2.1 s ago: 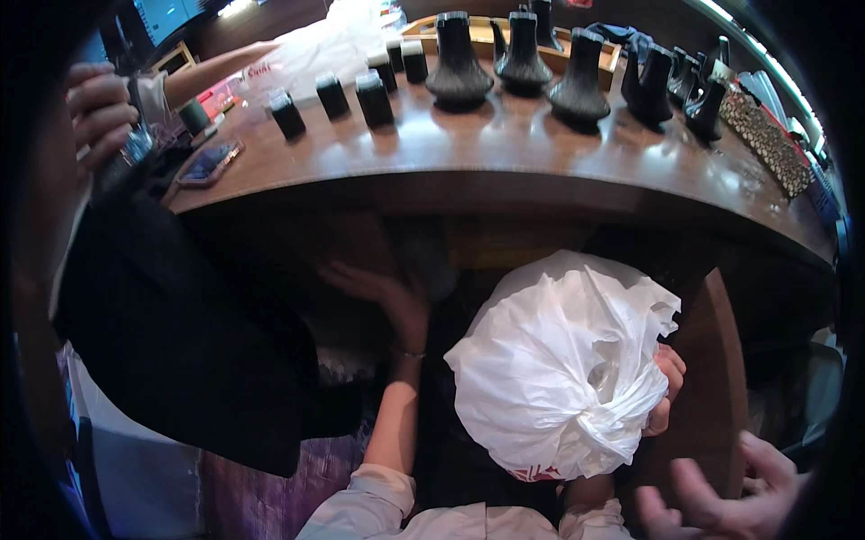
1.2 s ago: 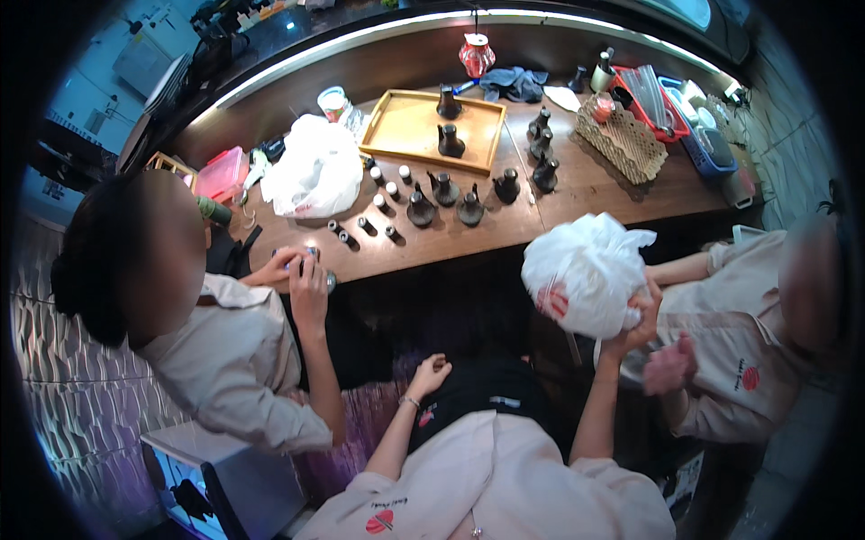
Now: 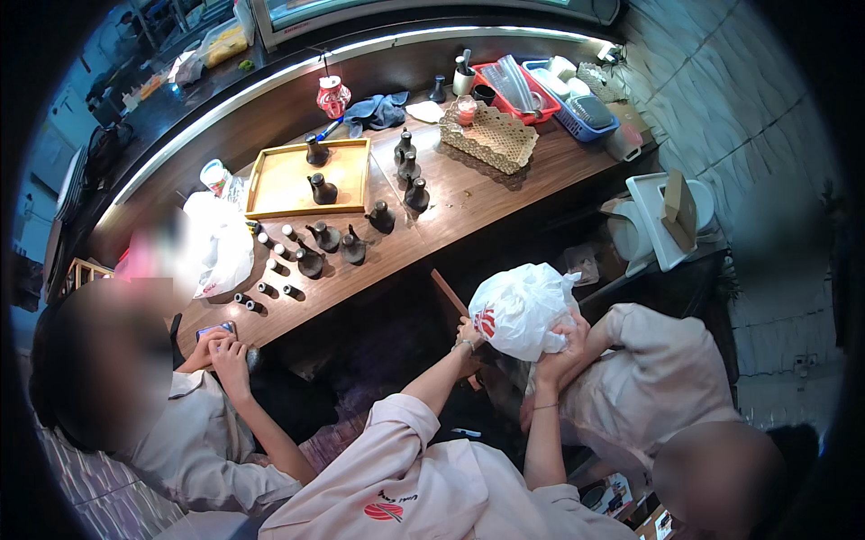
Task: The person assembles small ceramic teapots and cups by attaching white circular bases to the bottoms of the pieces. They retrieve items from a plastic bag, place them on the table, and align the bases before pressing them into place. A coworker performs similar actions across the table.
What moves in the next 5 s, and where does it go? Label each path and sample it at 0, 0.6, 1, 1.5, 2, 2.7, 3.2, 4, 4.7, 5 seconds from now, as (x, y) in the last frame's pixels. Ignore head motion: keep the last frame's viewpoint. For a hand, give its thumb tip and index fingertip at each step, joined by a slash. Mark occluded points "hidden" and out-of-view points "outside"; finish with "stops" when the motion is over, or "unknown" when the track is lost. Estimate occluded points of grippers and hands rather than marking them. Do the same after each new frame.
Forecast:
white plastic bag with red logo: (523, 310) (515, 323) (508, 317) (521, 209) (518, 164) (513, 153) (516, 150) (476, 164) (483, 149) (482, 162)
brown wooden cabinet door: (451, 300) (435, 314) (410, 311) (386, 310) (364, 332) (342, 352) (357, 296) hidden hidden hidden
left hand: (489, 327)/(468, 321) (451, 343)/(435, 336) (400, 344)/(392, 340) (371, 332)/(363, 331) (356, 342)/(340, 342) (359, 343)/(324, 358) (405, 284)/(391, 285) (479, 178)/(478, 165) (447, 151)/(440, 149) (443, 159)/(442, 137)
right hand: (548, 324)/(551, 331) (548, 338)/(546, 343) (536, 321)/(540, 327) (550, 212)/(558, 213) (536, 160)/(545, 160) (520, 173)/(532, 170) (525, 160)/(535, 161) (489, 176)/(493, 176) (539, 143)/(539, 140) (498, 184)/(490, 184)

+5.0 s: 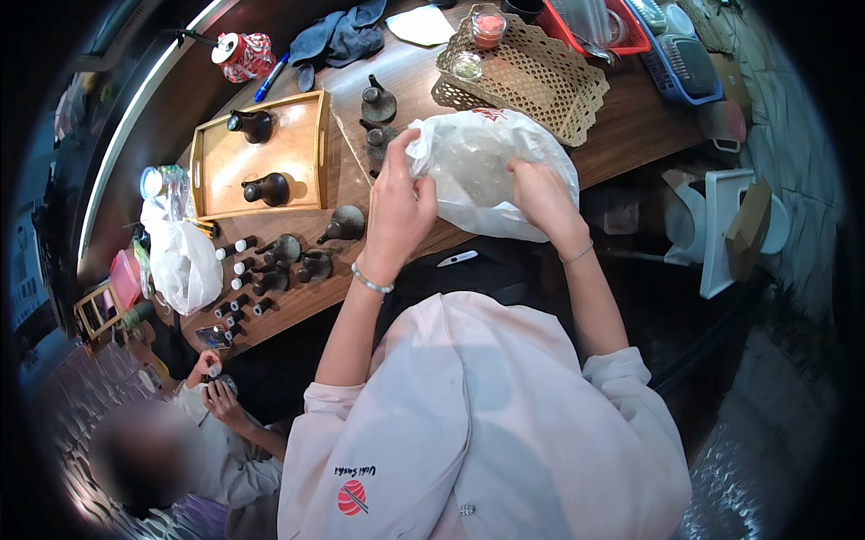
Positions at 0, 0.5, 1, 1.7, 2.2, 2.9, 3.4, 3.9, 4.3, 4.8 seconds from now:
white plastic bag with red logo: (492, 173) (498, 167) (495, 169) (481, 176) (423, 190) stops
left hand: (420, 174)/(419, 133) (470, 186)/(458, 177) (464, 222)/(461, 216) (456, 228)/(451, 219) (353, 265)/(348, 251) (284, 289)/(268, 295) (282, 289)/(272, 292) (287, 289)/(272, 292) stops
right hand: (521, 178)/(511, 170) (509, 198)/(519, 157) (496, 185)/(510, 187) (494, 170)/(491, 156) (497, 160)/(498, 157) (290, 267)/(291, 257) (261, 293)/(261, 290) (272, 288)/(272, 287) (265, 296)/(266, 292) (264, 300)/(261, 295)

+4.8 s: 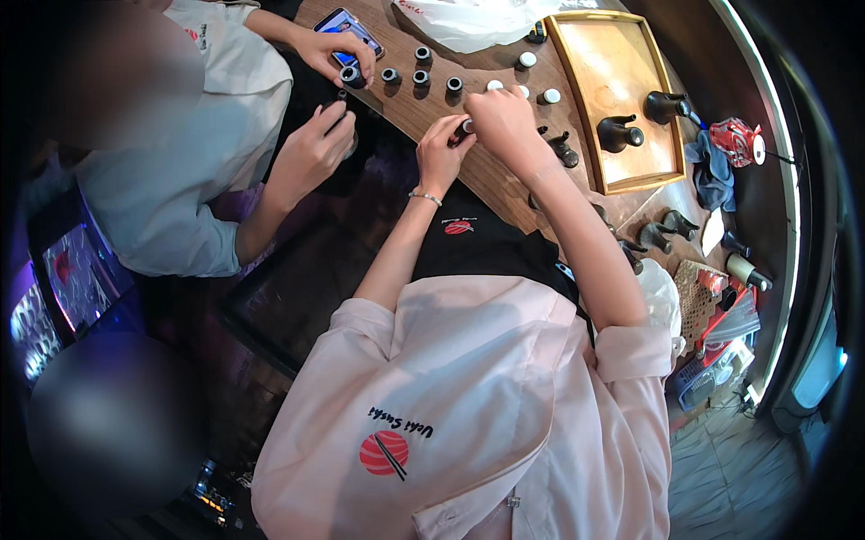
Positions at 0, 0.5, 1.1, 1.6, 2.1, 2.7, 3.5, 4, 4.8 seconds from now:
white plastic bag with red logo: (658, 300) (658, 300) (635, 310) (626, 305) (629, 310) (632, 303) (653, 292) stops
small dark ceramic shaker: (454, 88) (454, 88) (454, 88) (447, 99) (447, 102) (440, 106) (451, 108) stops
left hand: (476, 141)/(464, 120) (439, 109)/(428, 97) (449, 89)/(435, 80) (444, 100)/(435, 95) (444, 108)/(437, 96) (456, 111)/(445, 98) (461, 112)/(451, 99) (456, 118)/(450, 99) (462, 115)/(450, 101)
right hand: (473, 123)/(477, 117) (677, 279)/(668, 276) (652, 335)/(643, 338) (617, 311)/(617, 309) (625, 310)/(623, 308) (664, 344)/(658, 344) (505, 107)/(507, 101) (457, 99)/(456, 95) (456, 94)/(460, 88)

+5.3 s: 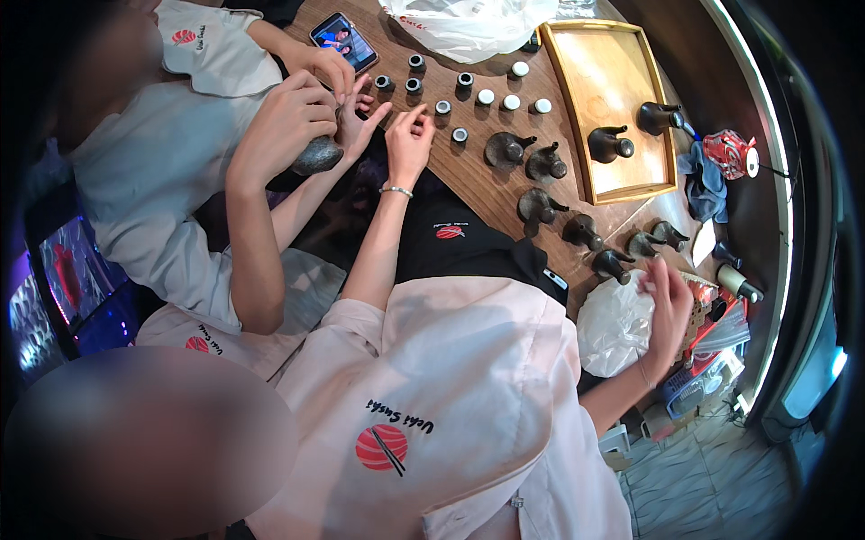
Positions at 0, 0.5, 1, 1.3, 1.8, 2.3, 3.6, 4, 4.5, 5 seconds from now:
small dark ceramic shaker: (414, 89) (416, 87) hidden hidden hidden hidden (445, 156) (446, 154) (446, 153) (459, 162)
left hand: (435, 119)/(429, 105) (428, 90)/(413, 81) (429, 92)/(417, 91) (426, 111)/(411, 100) (425, 128)/(409, 110) (439, 138)/(427, 128) (459, 151)/(443, 139) (450, 156)/(439, 136) (460, 148)/(446, 138) (468, 159)/(456, 148)
right hand: (659, 266)/(646, 266) (620, 332)/(621, 330) (612, 321)/(613, 320) (620, 320)/(616, 321) (626, 320)/(616, 320) (629, 318)/(619, 319) (634, 317)/(622, 319) (634, 312)/(622, 317) (634, 326)/(635, 323) (710, 344)/(709, 338)

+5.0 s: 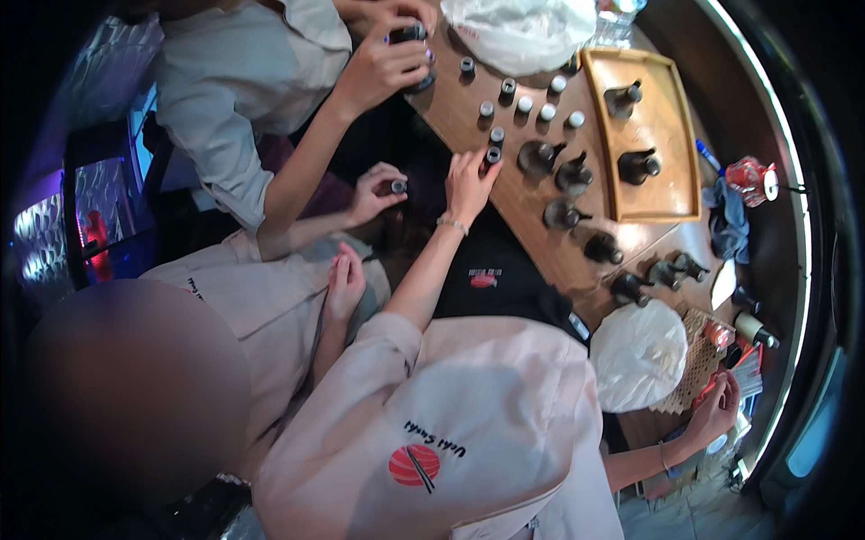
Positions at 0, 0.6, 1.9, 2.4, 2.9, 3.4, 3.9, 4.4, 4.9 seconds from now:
small dark ceramic shaker: (491, 159) (503, 180) (514, 196) stops
left hand: (500, 165)/(490, 154) (514, 175)/(499, 165) (528, 187)/(503, 168) (525, 184)/(506, 171) (527, 185)/(511, 173) stops
right hand: (725, 376)/(724, 371) (621, 322)/(627, 316) (670, 351)/(675, 346) (647, 309)/(649, 299) (575, 203)/(579, 197) (535, 173)/(537, 167) (521, 175)/(524, 168) (523, 178)/(524, 172) (515, 171)/(516, 159)

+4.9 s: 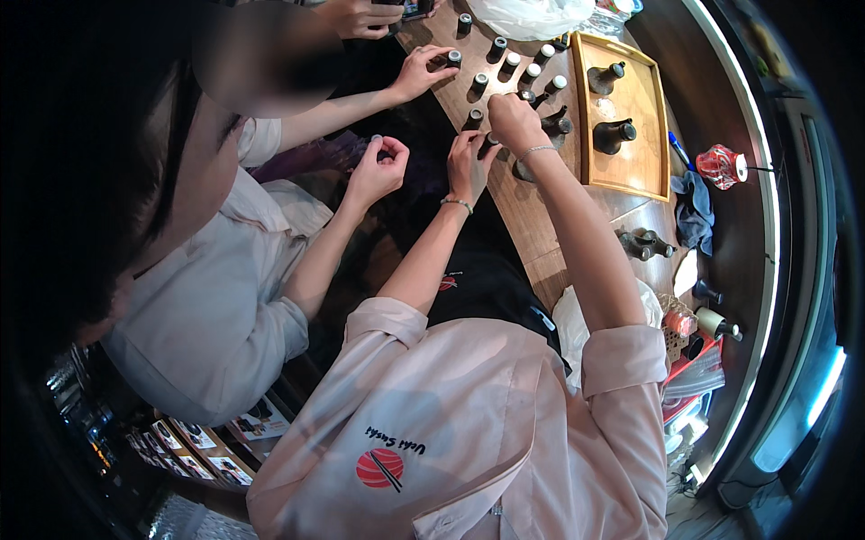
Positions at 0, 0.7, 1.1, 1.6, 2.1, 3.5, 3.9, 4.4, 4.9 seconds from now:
small dark ceramic shaker: (497, 50) (497, 50) (497, 50) (497, 50) (497, 50) hidden hidden (509, 28) (540, 106)
left hand: (498, 148)/(487, 135) (491, 163)/(474, 137) (481, 161)/(474, 148) (478, 164)/(474, 152) (474, 158)/(470, 146) (497, 46)/(477, 42) (495, 52)/(481, 43) (514, 38)/(504, 24) (542, 115)/(538, 97)
right hand: (493, 126)/(496, 115) (641, 309)/(634, 313) (591, 337)/(592, 338) (581, 319)/(589, 311) (603, 333)/(596, 337) (611, 346)/(613, 335) (611, 345)/(615, 333) (614, 344)/(616, 332) (630, 340)/(631, 333)

